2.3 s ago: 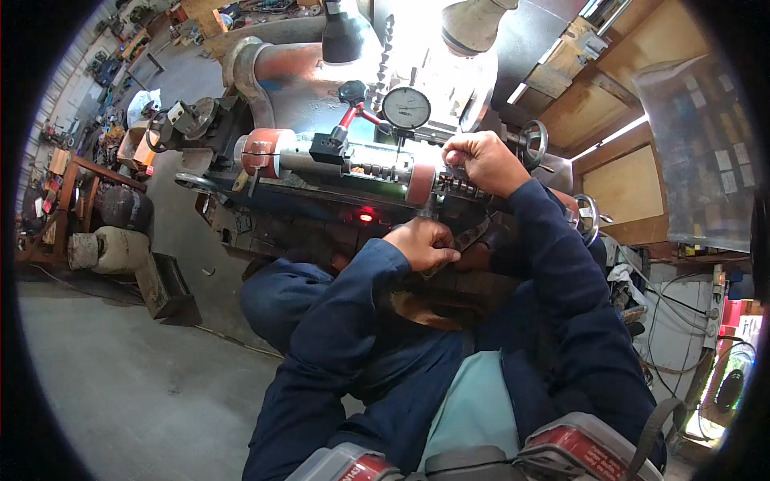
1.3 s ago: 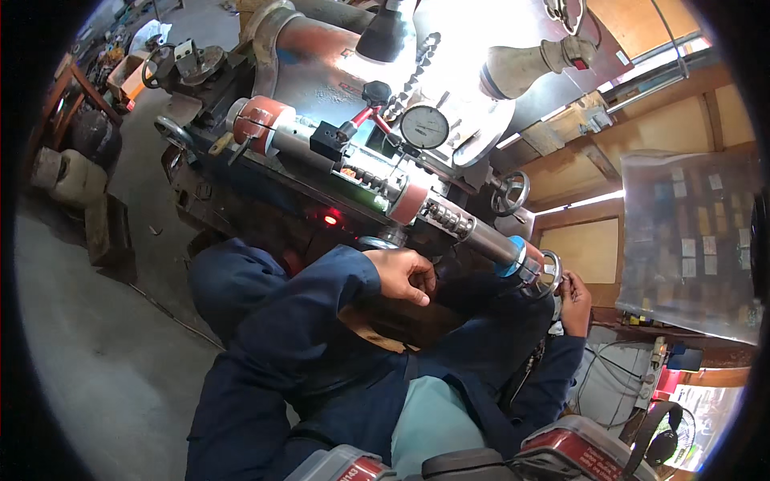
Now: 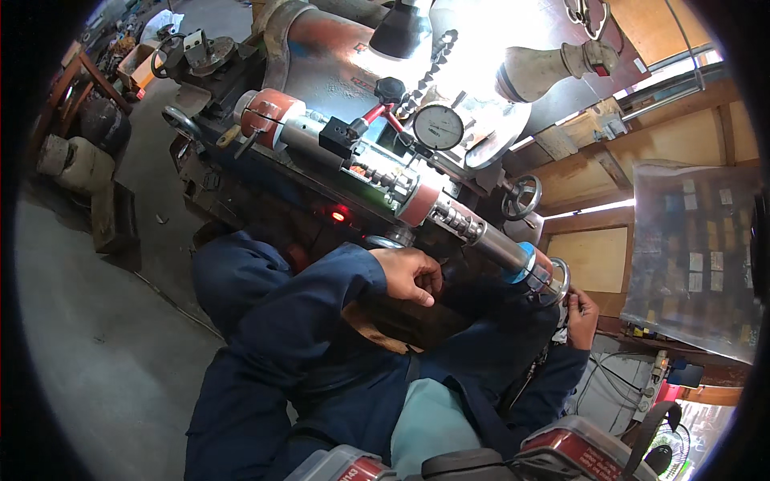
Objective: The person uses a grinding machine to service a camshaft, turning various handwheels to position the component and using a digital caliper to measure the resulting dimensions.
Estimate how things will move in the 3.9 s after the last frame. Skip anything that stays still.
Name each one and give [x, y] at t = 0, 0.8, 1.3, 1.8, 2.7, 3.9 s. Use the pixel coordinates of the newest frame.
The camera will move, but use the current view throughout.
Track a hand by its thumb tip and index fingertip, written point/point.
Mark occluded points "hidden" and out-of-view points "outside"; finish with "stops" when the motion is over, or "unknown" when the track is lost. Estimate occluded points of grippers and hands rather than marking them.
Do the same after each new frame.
left hand: [430, 304]/[435, 289] [429, 303]/[434, 289] [431, 302]/[434, 288] [428, 304]/[434, 290] [493, 327]/[507, 313] [379, 156]/[377, 154]
right hand: [570, 296]/[566, 290] [545, 285]/[542, 277] [557, 307]/[553, 303] [574, 274]/[565, 272] [511, 313]/[492, 277] [564, 258]/[562, 250]

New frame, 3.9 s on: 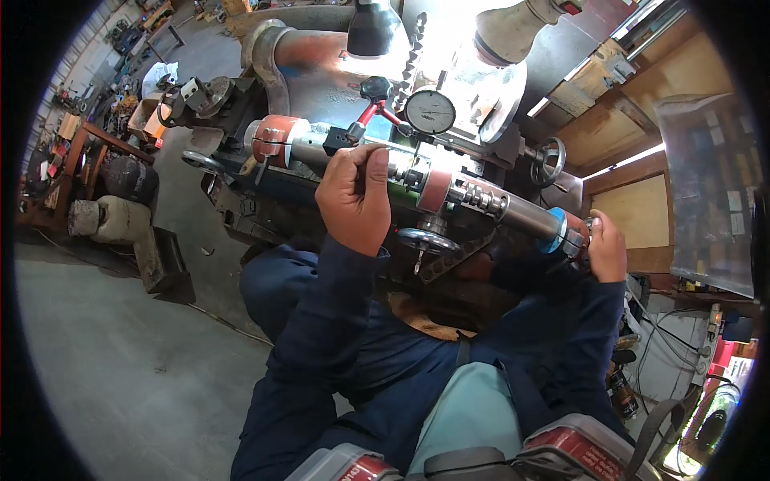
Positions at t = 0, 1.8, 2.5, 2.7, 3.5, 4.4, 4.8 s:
left hand: [382, 154]/[381, 152] [415, 173]/[405, 180] [421, 172]/[407, 180] [421, 171]/[407, 179] [331, 132]/[321, 124] [340, 133]/[332, 127] [344, 134]/[335, 127]
right hand: [600, 218]/[597, 211] [603, 239]/[608, 223] [603, 239]/[608, 223] [604, 240]/[609, 223] [585, 252]/[583, 248] [608, 228]/[600, 228] [590, 237]/[586, 234]

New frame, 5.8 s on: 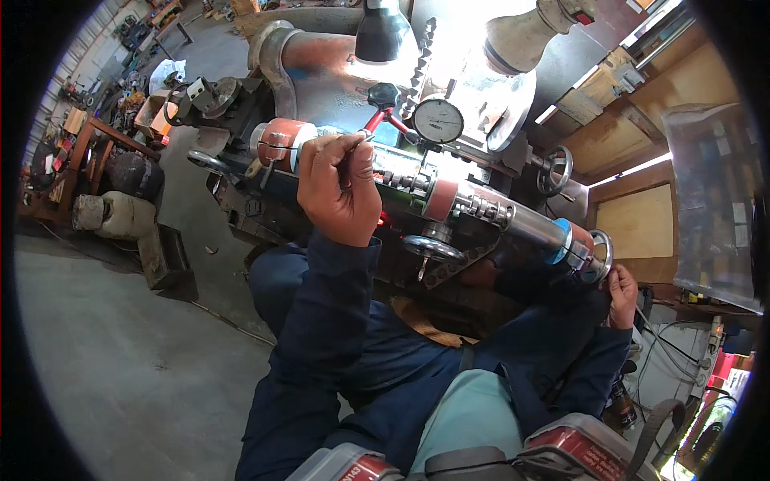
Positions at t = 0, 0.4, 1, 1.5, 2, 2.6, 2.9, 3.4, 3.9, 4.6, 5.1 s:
left hand: [362, 145]/[358, 137] [362, 146]/[356, 138] [363, 145]/[359, 140] [371, 144]/[365, 136] [370, 145]/[364, 139] [369, 145]/[364, 139] [379, 144]/[372, 137] [392, 147]/[388, 139] stops
right hand: [610, 273]/[602, 272] [613, 238]/[604, 241] [589, 253]/[583, 252] [607, 276]/[596, 276] [611, 235]/[601, 241] [592, 254]/[585, 254] [590, 272]/[583, 271] [602, 278]/[593, 282] [615, 262]/[606, 266] [604, 233]/[594, 237] [588, 260]/[580, 263]

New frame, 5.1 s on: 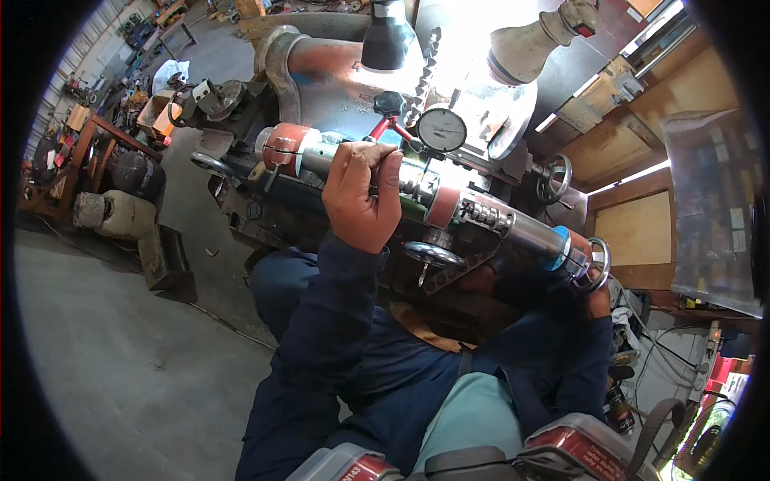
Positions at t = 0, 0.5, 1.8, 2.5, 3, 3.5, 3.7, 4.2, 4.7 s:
left hand: [397, 155]/[393, 149] [398, 154]/[394, 150] [487, 299]/[487, 291] [484, 296]/[484, 290] [483, 297]/[483, 291] [487, 299]/[487, 292] [499, 302]/[498, 293] [350, 151]/[352, 158] [373, 160]/[352, 145]
right hand: [586, 267]/[579, 270] [591, 285]/[583, 286] [596, 285]/[591, 290] [615, 238]/[604, 246] [590, 263]/[585, 266] [613, 275]/[604, 282] [620, 254]/[611, 261] [587, 272]/[585, 268] [579, 270]/[575, 265]

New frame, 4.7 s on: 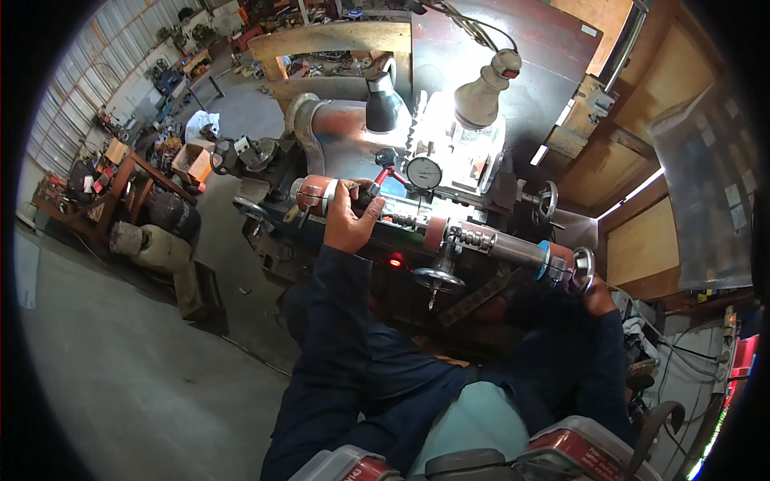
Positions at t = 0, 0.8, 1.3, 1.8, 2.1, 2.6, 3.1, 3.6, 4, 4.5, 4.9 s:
dial indicator on red-armed magnetic stand: [423, 173] [411, 174] [476, 204] [557, 248] [621, 306] [631, 340] [633, 337] [624, 329] [631, 326] hidden hidden
left hand: [379, 201]/[363, 191] [374, 208]/[357, 192] [345, 188]/[333, 183] [489, 269]/[485, 249] [588, 310]/[596, 316] [502, 314]/[498, 302] [400, 260]/[416, 268] [403, 261]/[435, 275] [433, 264]/[429, 271] [440, 286]/[454, 279] [433, 290]/[441, 282]
right hand: [577, 283]/[573, 280] [581, 263]/[578, 259] [595, 290]/[598, 284] [537, 327]/[559, 279] [579, 330]/[589, 313] [622, 351]/[623, 351] [620, 348]/[623, 349] [622, 347]/[635, 347] [622, 348]/[634, 342] [629, 274]/[637, 266] [548, 230]/[545, 225]

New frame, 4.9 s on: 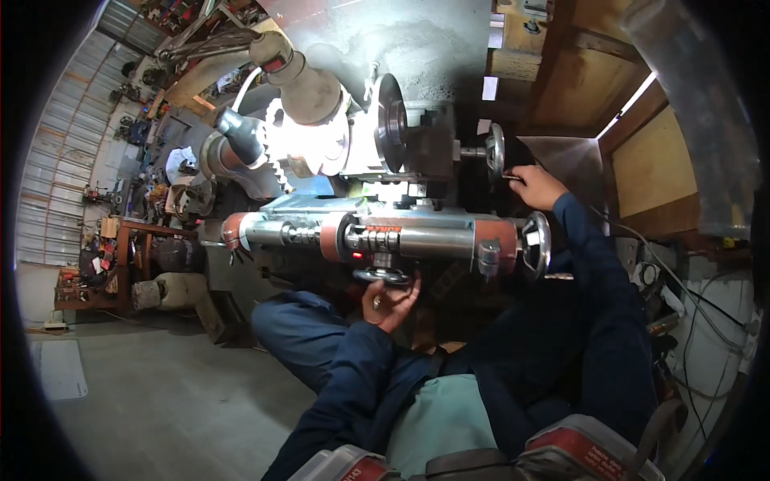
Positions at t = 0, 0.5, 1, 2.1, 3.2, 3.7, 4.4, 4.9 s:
small chrome handwheel with handle: [384, 277] [375, 282] [377, 293] [374, 275] [378, 286] [375, 293] [375, 293] [381, 291]
left hand: [384, 285]/[397, 270] [346, 278]/[324, 277] [387, 292]/[390, 286] [374, 287]/[374, 284] [371, 278]/[380, 277] [369, 292]/[364, 284] [372, 287]/[387, 276] [364, 266]/[401, 267]
right hand: [515, 180]/[511, 173] [512, 153]/[509, 150] [507, 172]/[508, 175] [503, 168]/[501, 172] [514, 161]/[518, 176] [510, 197]/[515, 205] [516, 190]/[511, 197] [516, 148]/[513, 139]

